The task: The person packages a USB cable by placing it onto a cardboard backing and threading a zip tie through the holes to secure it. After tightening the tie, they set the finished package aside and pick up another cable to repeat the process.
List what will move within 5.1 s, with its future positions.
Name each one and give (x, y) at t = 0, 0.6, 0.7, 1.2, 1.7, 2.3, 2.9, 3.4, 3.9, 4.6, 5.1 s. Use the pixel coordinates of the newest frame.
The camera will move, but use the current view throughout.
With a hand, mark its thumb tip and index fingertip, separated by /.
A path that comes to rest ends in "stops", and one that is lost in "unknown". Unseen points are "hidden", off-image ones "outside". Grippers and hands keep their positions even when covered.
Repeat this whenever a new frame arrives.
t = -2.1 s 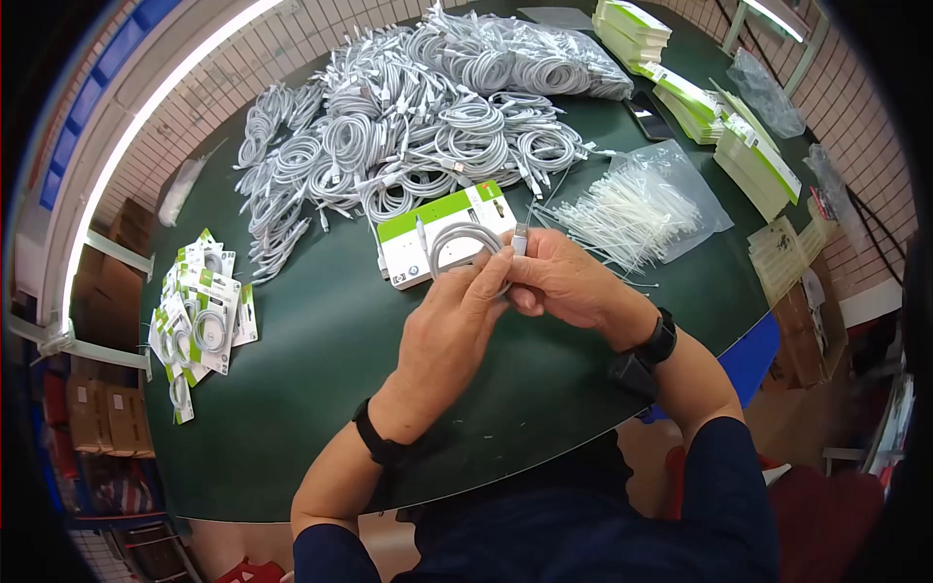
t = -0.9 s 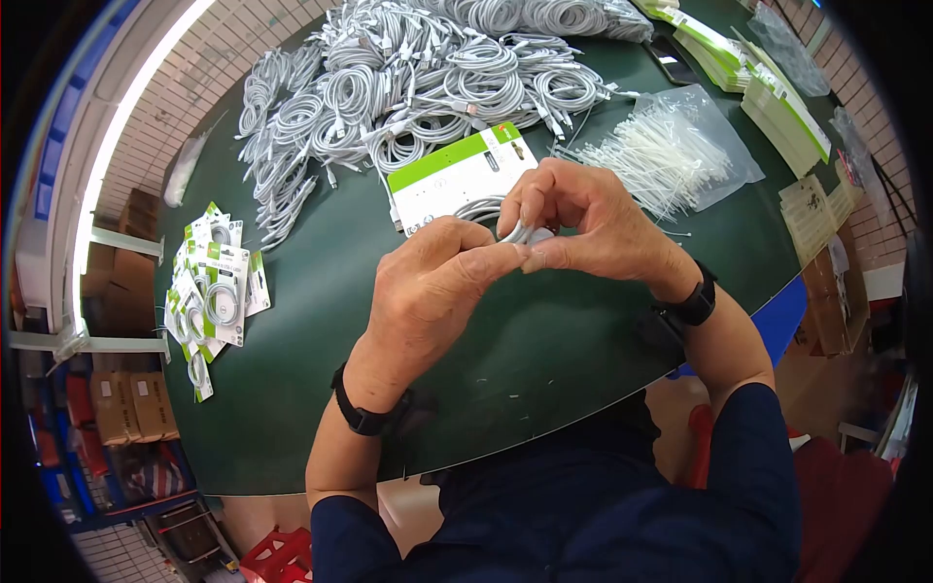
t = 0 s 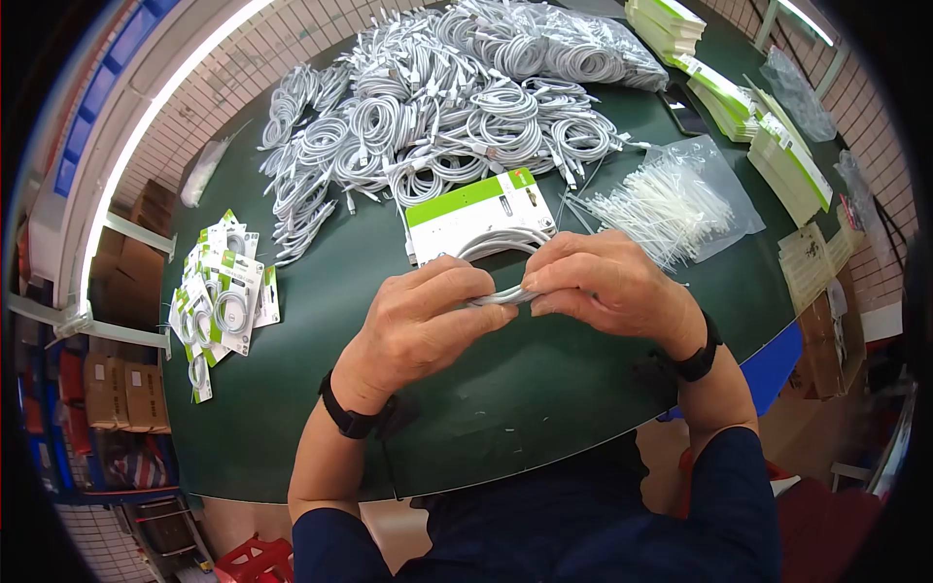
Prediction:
coiled white USB cable: (500, 265) (546, 184) (545, 184) (552, 176) (516, 224) (501, 242) (489, 268) (484, 261) (477, 280) (487, 296) (492, 301)
green and white backing card: (478, 216) (478, 216) (478, 216) (475, 192) (498, 301) (473, 319) (466, 296) (459, 282) (454, 294) (467, 316) (469, 317)
left hand: (487, 318)/(503, 310) (487, 252)/(469, 186) (488, 259)/(469, 180) (466, 223)/(464, 194) (486, 307)/(493, 290) (467, 314)/(496, 324) (481, 317)/(492, 291) (482, 309)/(501, 290) (481, 286)/(479, 276) (473, 283)/(487, 282) (478, 291)/(483, 282)
right hand: (537, 311)/(533, 284) (559, 221)/(562, 204) (560, 219)/(562, 202) (569, 209)/(572, 190) (536, 257)/(536, 238) (512, 274)/(513, 259) (513, 308)/(509, 291) (512, 305)/(506, 289) (496, 323)/(490, 304) (505, 334)/(496, 317) (504, 342)/(501, 326)

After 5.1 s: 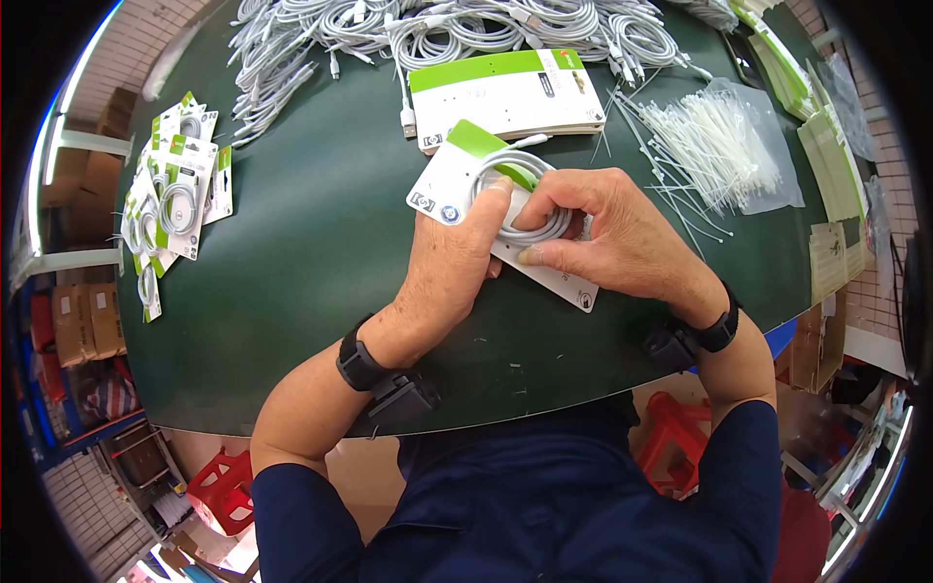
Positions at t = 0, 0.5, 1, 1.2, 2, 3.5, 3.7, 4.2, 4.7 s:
coiled white USB cable: (520, 197) (518, 192) (427, 125) (437, 130) (487, 196) (696, 421) (698, 419) (699, 418) (703, 406)
green and white backing card: (513, 214) (516, 206) (453, 136) (460, 137) (497, 187) (605, 377) stops
white zip tie: hidden hidden hidden hidden (655, 82) (660, 245) (647, 271) (633, 264) (601, 313)
left hand: (505, 181)/(507, 171) (496, 195)/(496, 171) (407, 123)/(403, 106) (420, 126)/(415, 109) (462, 197)/(455, 165) (554, 383)/(608, 363) (563, 373)/(607, 350) (554, 375)/(607, 350) (569, 371)/(616, 346)
right hand: (532, 255)/(530, 232) (531, 264)/(525, 219) (641, 129)/(650, 118) (634, 146)/(644, 141) (654, 97)/(663, 87) (624, 267)/(634, 245) (615, 298)/(621, 272) (604, 291)/(616, 271) (599, 326)/(593, 316)

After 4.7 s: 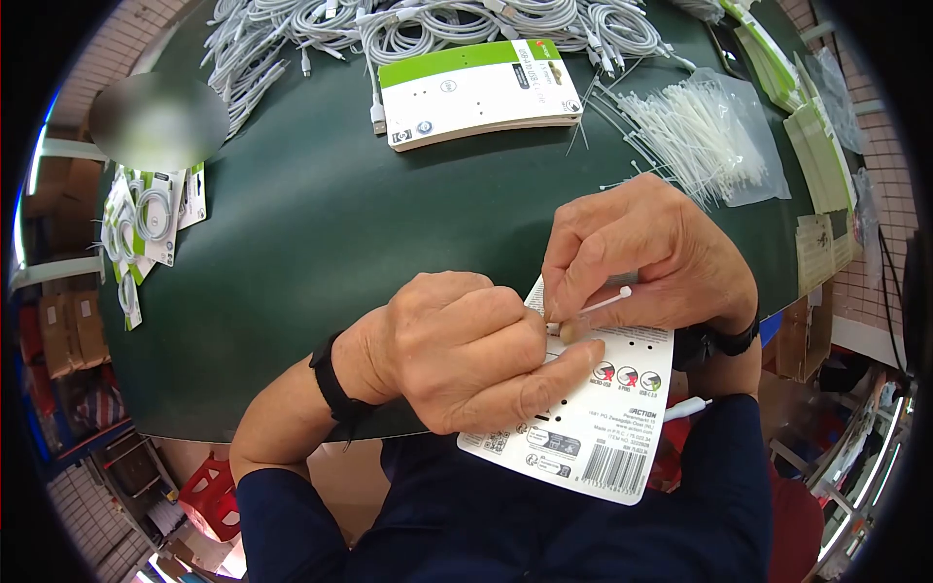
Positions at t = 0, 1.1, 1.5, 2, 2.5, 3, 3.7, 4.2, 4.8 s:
coiled white USB cable: (685, 408) (509, 100) (500, 87) (510, 95) (537, 105) (550, 103) (534, 92) (535, 95) (546, 113)
green and white backing card: (577, 379) (510, 94) (508, 85) (503, 88) (522, 96) (532, 90) (525, 81) (527, 82) (545, 103)
white zip tie: (576, 313) (505, 214) (515, 220) (526, 216) (543, 201) (542, 216) (530, 222) (533, 230) (579, 138)
left hand: (544, 372)/(592, 348) (482, 97)/(474, 72) (478, 86)/(466, 66) (482, 96)/(479, 77) (511, 111)/(506, 89) (513, 110)/(504, 81) (505, 97)/(490, 65) (507, 100)/(486, 65) (526, 118)/(526, 99)
right hand: (575, 327)/(567, 318) (538, 211)/(517, 183) (532, 232)/(524, 212) (531, 194)/(525, 178) (530, 177)/(539, 170) (538, 187)/(539, 174) (524, 225)/(537, 217) (522, 231)/(538, 220) (550, 163)/(587, 152)

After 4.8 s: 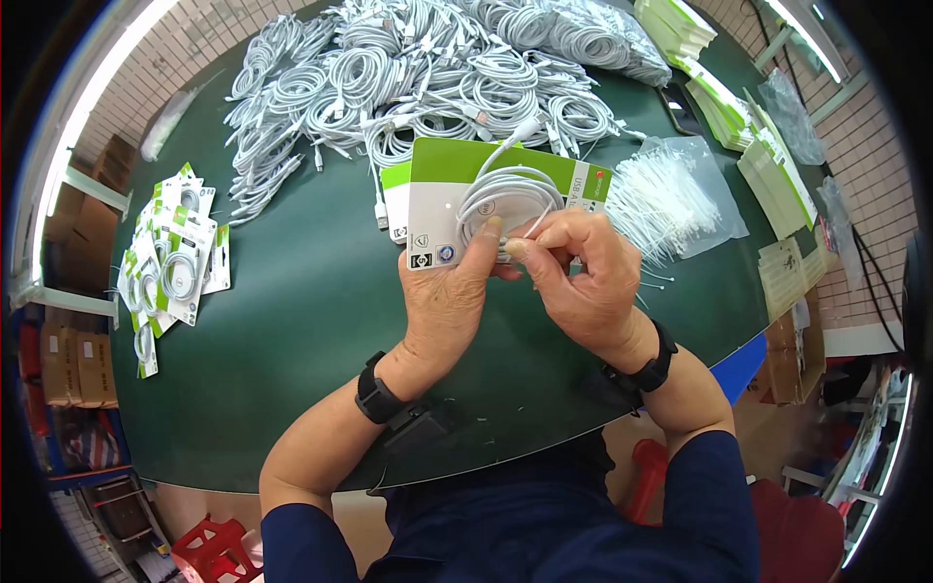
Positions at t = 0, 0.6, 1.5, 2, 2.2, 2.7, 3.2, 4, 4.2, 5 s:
coiled white USB cable: (509, 211) (510, 213) (477, 193) (504, 214) (504, 214) (499, 209) (498, 208) (506, 218) (505, 220) (526, 240)
green and white backing card: (507, 204) (500, 201) (468, 182) (492, 201) (492, 202) (484, 193) (483, 193) (495, 202) (498, 204) (533, 225)
white zip tie: (531, 230) (514, 239) (476, 298) (501, 250) (504, 252) (503, 274) (501, 274) (500, 265) (500, 265) (511, 291)
left hand: (494, 218)/(494, 201) (495, 224)/(499, 210) (460, 202)/(459, 187) (491, 223)/(495, 211) (493, 225)/(497, 211) (483, 222)/(484, 203) (484, 221)/(484, 204) (493, 228)/(496, 215) (491, 230)/(495, 216) (510, 237)/(509, 211)
right hand: (512, 252)/(537, 240) (523, 249)/(503, 227) (502, 308)/(483, 293) (524, 245)/(502, 227) (522, 250)/(502, 231) (521, 272)/(510, 260) (521, 266)/(508, 257) (510, 261)/(503, 249) (514, 261)/(505, 248) (573, 191)/(553, 180)

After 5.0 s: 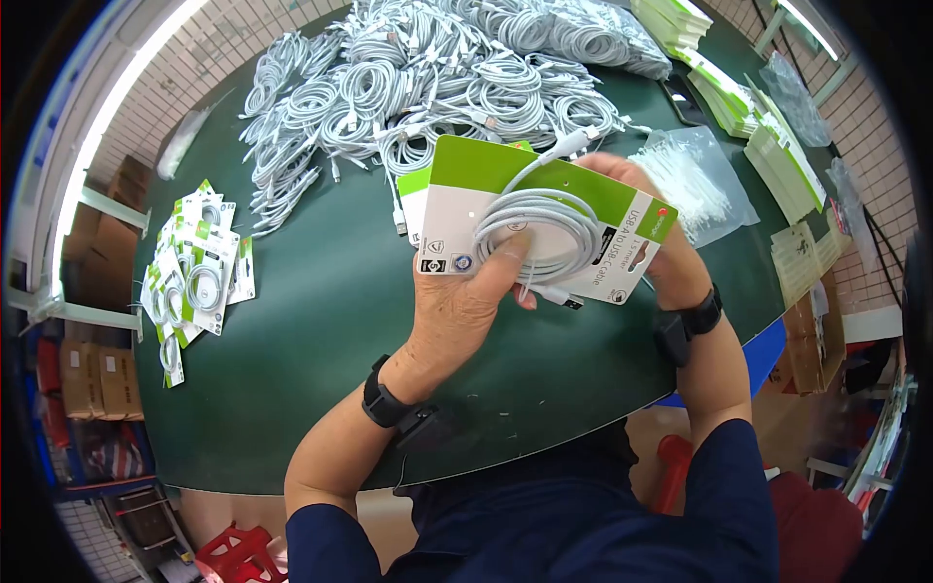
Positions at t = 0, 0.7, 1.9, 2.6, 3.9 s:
coiled white USB cable: (536, 236) (552, 254) (536, 286) (513, 264) (501, 270)
green and white backing card: (542, 222) (545, 232) (545, 270) (521, 248) (516, 259)
white zip tie: (525, 286) (540, 290) (544, 239) (538, 216) hidden
left hand: (521, 235)/(519, 210) (538, 259)/(539, 230) (538, 286)/(540, 262) (522, 264)/(514, 237) (477, 274)/(493, 223)
right hand: (579, 187)/(561, 178) (584, 265)/(562, 241) (546, 218)/(545, 226) (568, 197)/(560, 196) (536, 253)/(522, 218)

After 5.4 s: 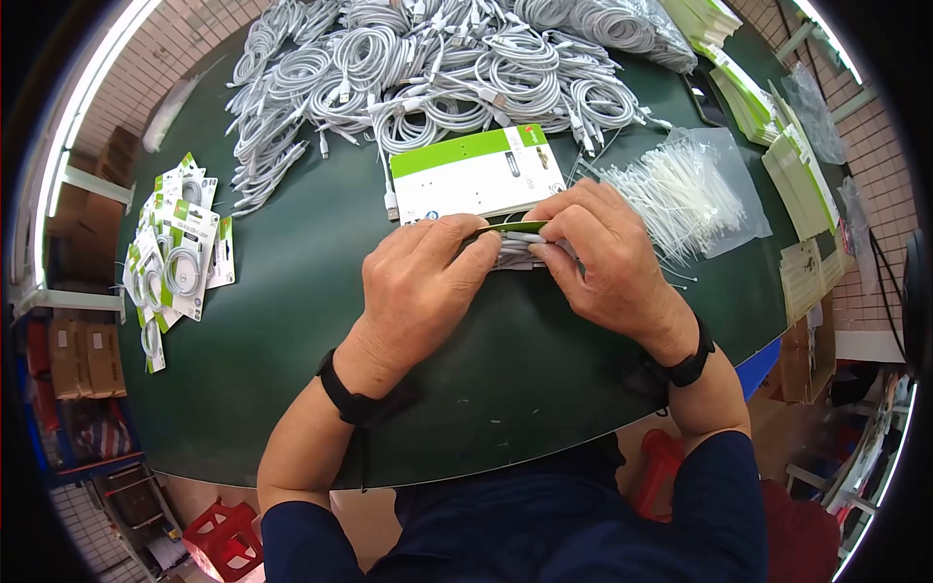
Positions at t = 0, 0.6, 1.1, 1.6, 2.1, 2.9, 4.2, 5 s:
coiled white USB cable: (510, 251) (512, 251) (542, 297) (539, 301) (555, 314) stops
green and white backing card: (513, 233) (512, 233) (557, 285) (556, 288) (575, 305) (569, 299) stops
white zip tie: (506, 220) (525, 240) (541, 257) (544, 259) (563, 271) (551, 266) hidden hidden
white zip tie: hidden hidden hidden hidden (604, 179) (580, 212) (538, 247) (549, 321)
left hand: (471, 258)/(485, 238) (474, 253)/(487, 238) (503, 295)/(518, 286) (501, 295)/(518, 288) (516, 309)/(534, 306) (509, 303)/(526, 302) (518, 308)/(531, 301) (512, 310)/(525, 306)
right hand: (544, 245)/(557, 242) (538, 248)/(547, 229) (610, 210)/(619, 202) (612, 188)/(615, 188) (607, 177)/(609, 179) (573, 201)/(550, 183) (528, 241)/(530, 242) (542, 260)/(532, 259)

